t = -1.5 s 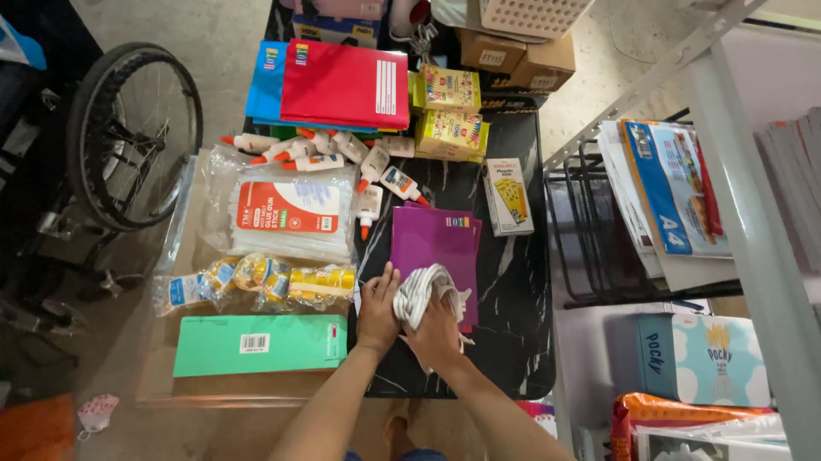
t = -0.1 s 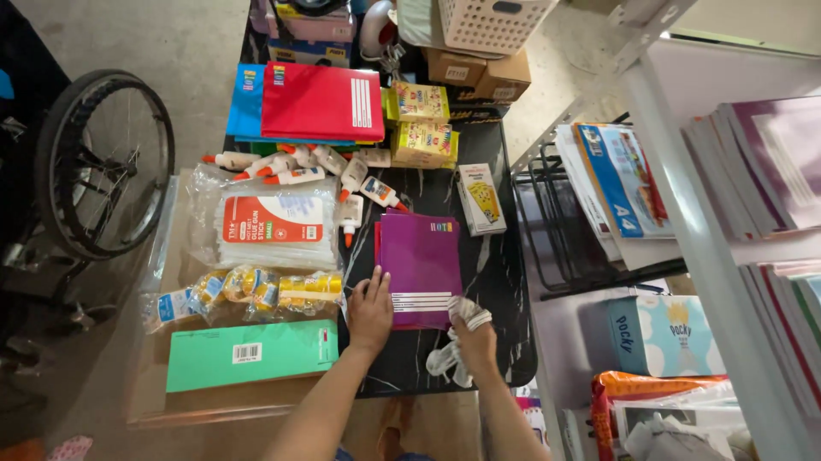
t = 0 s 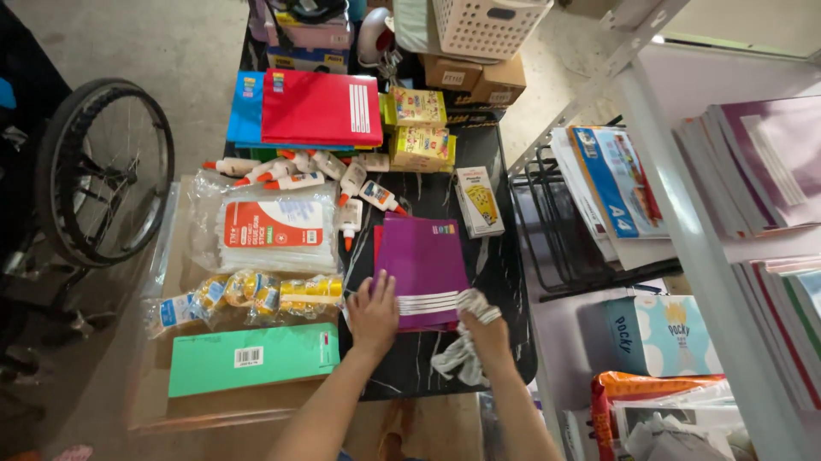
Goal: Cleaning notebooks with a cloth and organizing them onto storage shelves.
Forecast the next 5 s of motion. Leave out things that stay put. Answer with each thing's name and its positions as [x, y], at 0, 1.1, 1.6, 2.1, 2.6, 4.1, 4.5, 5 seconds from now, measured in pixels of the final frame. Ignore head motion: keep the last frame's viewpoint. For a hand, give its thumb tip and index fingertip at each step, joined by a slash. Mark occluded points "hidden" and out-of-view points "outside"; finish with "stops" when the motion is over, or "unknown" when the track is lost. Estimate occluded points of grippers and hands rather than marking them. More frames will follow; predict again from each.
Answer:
white striped cloth: [467, 333] [440, 234] [418, 273] [406, 243] [414, 234] [454, 287] [405, 235] [440, 289]
left hand: [395, 297]/[390, 276] [392, 281]/[391, 271] [391, 280]/[393, 269] [389, 280]/[392, 270] [391, 280]/[390, 269] [388, 279]/[393, 268] [388, 280]/[389, 269] [389, 272]/[416, 271]
right hand: [463, 313]/[465, 313] [415, 254]/[423, 229] [412, 303]/[416, 265] [393, 263]/[413, 243] [387, 261]/[404, 235] [430, 295]/[438, 293] [386, 252]/[394, 233] [419, 287]/[451, 271]

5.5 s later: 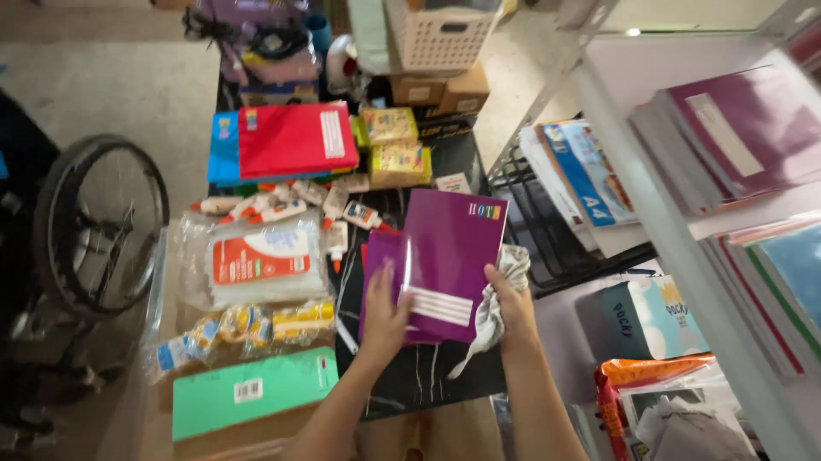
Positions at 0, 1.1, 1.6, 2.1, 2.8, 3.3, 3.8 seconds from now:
white striped cloth: [502, 292] [785, 168] [758, 168] [542, 211] [400, 243] [378, 264] [398, 298]
purple notebook: [450, 265] [708, 123] [697, 120] stops
purple notebook: [382, 262] [382, 262] [382, 262] [398, 288] [385, 292] [397, 292] [392, 280]
left hand: [408, 291]/[389, 263] [672, 64]/[667, 61] [656, 72]/[651, 64] [383, 254]/[365, 241] [363, 306]/[356, 298] stops
right hand: [487, 266]/[489, 253] [740, 165]/[768, 169] [721, 171]/[739, 183] [513, 223]/[520, 212] [378, 265]/[385, 242] [366, 291]/[366, 257] [387, 323]/[385, 291]

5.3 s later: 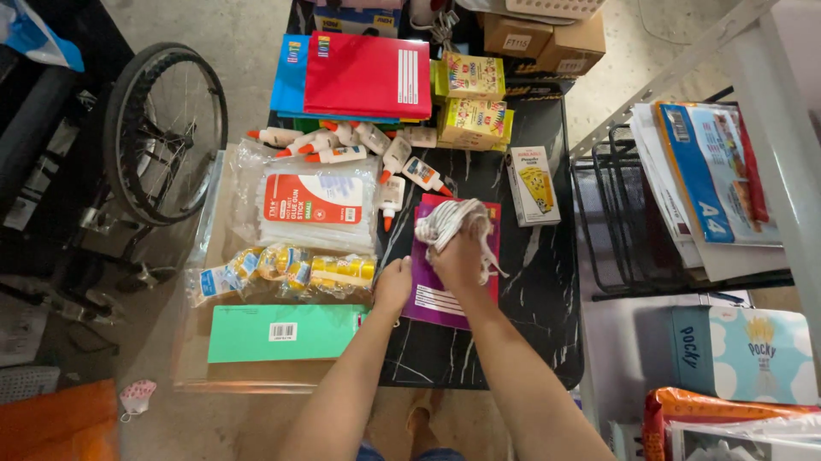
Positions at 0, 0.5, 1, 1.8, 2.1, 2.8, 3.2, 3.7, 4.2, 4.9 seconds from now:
white striped cloth: [453, 227] [439, 287] [475, 265] [521, 247] [528, 255] [498, 265] [457, 273] [465, 260] [448, 261] [458, 250]
purple notebook: [448, 271] [446, 261] [452, 280] [472, 291] [476, 275] [466, 202] [456, 238] [450, 250] [462, 254] [460, 260]
left hand: [409, 258]/[406, 269] [407, 267]/[416, 261] [419, 280]/[420, 259] [448, 295]/[453, 263] [449, 285]/[449, 251] [450, 242]/[440, 224] [421, 243]/[451, 256] [428, 259]/[415, 260] [416, 266]/[417, 245] [419, 263]/[417, 244]
right hand: [435, 246]/[444, 222] [415, 308]/[423, 276] [450, 269]/[481, 268] [513, 231]/[509, 232] [528, 235]/[527, 230] [485, 280]/[484, 267] [444, 290]/[461, 259] [450, 290]/[471, 258] [436, 281]/[432, 253] [448, 275]/[449, 248]

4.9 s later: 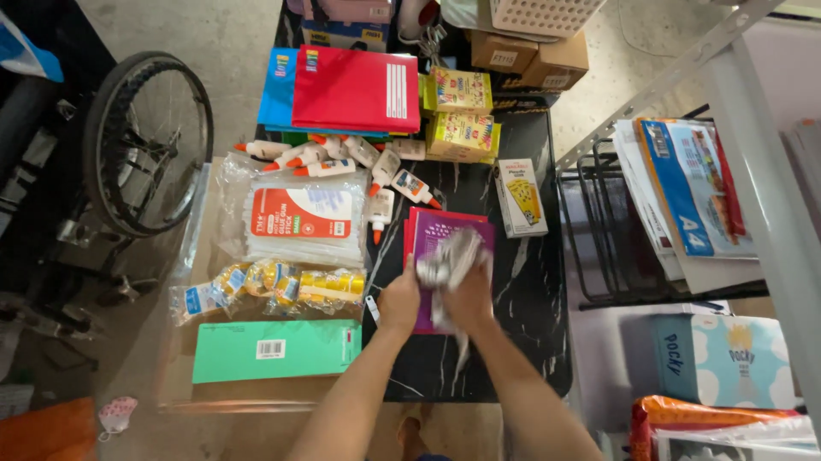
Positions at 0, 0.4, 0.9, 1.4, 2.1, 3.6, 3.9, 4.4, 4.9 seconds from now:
white striped cloth: [452, 262] [449, 294] [461, 283] [453, 286] [460, 270] outside outside outside outside
purple notebook: [453, 273] [450, 268] [445, 268] [447, 272] [446, 274] outside outside outside outside
left hand: [413, 275]/[410, 256] [413, 273]/[409, 254] [414, 273]/[408, 254] [417, 274]/[410, 255] [414, 277]/[409, 259] [769, 176]/[775, 149] outside outside [475, 212]/[468, 192]
right hand: [441, 287]/[442, 260] [437, 314]/[441, 283] [450, 307]/[459, 271] [444, 302]/[447, 273] [449, 293]/[459, 268] outside outside outside [667, 229]/[668, 212]

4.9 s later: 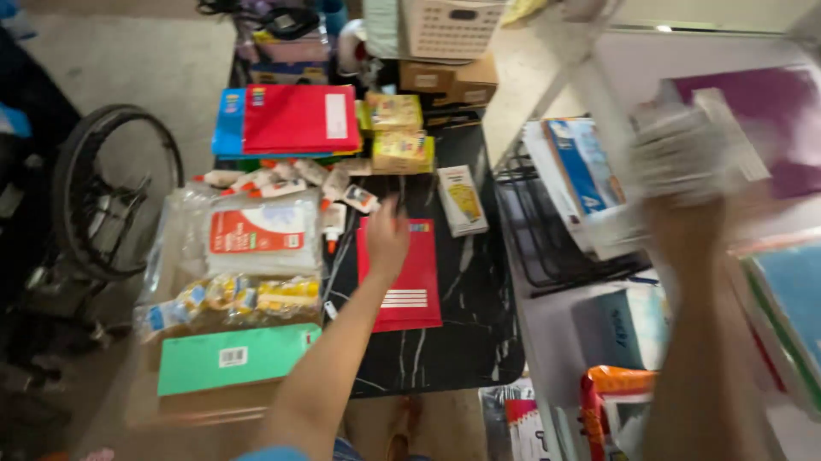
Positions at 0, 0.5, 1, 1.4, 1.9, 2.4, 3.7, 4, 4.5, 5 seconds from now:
white striped cloth: [673, 160] [381, 287] [377, 243] [390, 233] [410, 249] [420, 273] [440, 282] [458, 295] [417, 264] [400, 256]
red notebook: [405, 273] [405, 273] [405, 273] [405, 273] [405, 273] [405, 273] [398, 268] [414, 274] [392, 232] [382, 271]
left hand: [403, 213]/[395, 196] [363, 301]/[351, 274] [364, 293]/[351, 276] [364, 293]/[354, 275] [365, 296]/[351, 277] [366, 296]/[353, 276] [365, 293]/[360, 276] [390, 285]/[377, 268] [381, 255]/[411, 260] [378, 283]/[380, 270]
right hand: [564, 209]/[564, 194] [369, 315]/[371, 277] [354, 261]/[364, 238] [368, 265]/[381, 242] [393, 281]/[394, 252] [405, 291]/[401, 267] [423, 299]/[440, 277] [454, 283]/[457, 272] [405, 279]/[406, 266] [398, 262]/[405, 234]

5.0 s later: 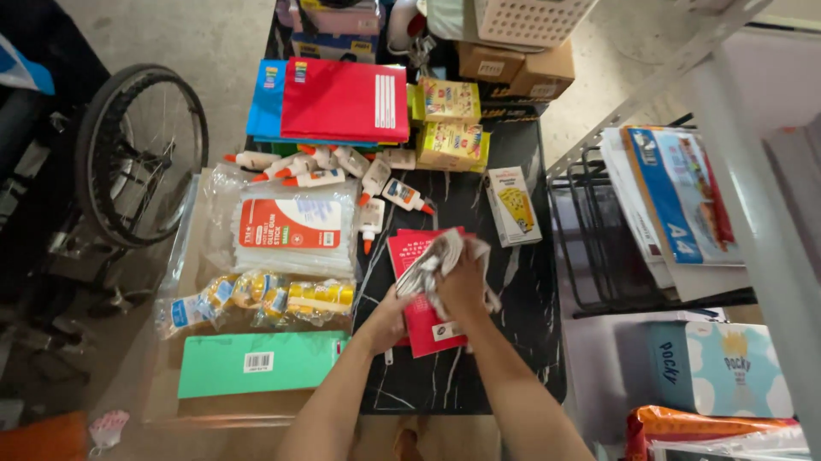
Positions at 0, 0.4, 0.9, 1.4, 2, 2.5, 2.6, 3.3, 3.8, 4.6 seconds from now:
white striped cloth: [439, 265] [420, 294] [419, 274] [431, 283] [452, 264] [446, 301] [459, 297] outside outside [422, 294]
red notebook: [430, 292] [436, 289] [441, 292] [438, 292] [436, 295] [463, 274] [477, 263] outside outside hidden
left hand: [415, 294]/[417, 278] [418, 306]/[416, 282] [415, 316]/[411, 280] [419, 306]/[408, 273] [418, 306]/[403, 272] [407, 275]/[451, 281] [417, 275]/[466, 284] outside [817, 85]/outside [419, 345]/[414, 329]
right hand: [436, 271]/[446, 241] [418, 313]/[417, 281] [402, 294]/[416, 262] [423, 300]/[431, 273] [431, 279]/[460, 250] [425, 319]/[436, 294] [441, 323]/[447, 298] outside outside [407, 314]/[412, 279]

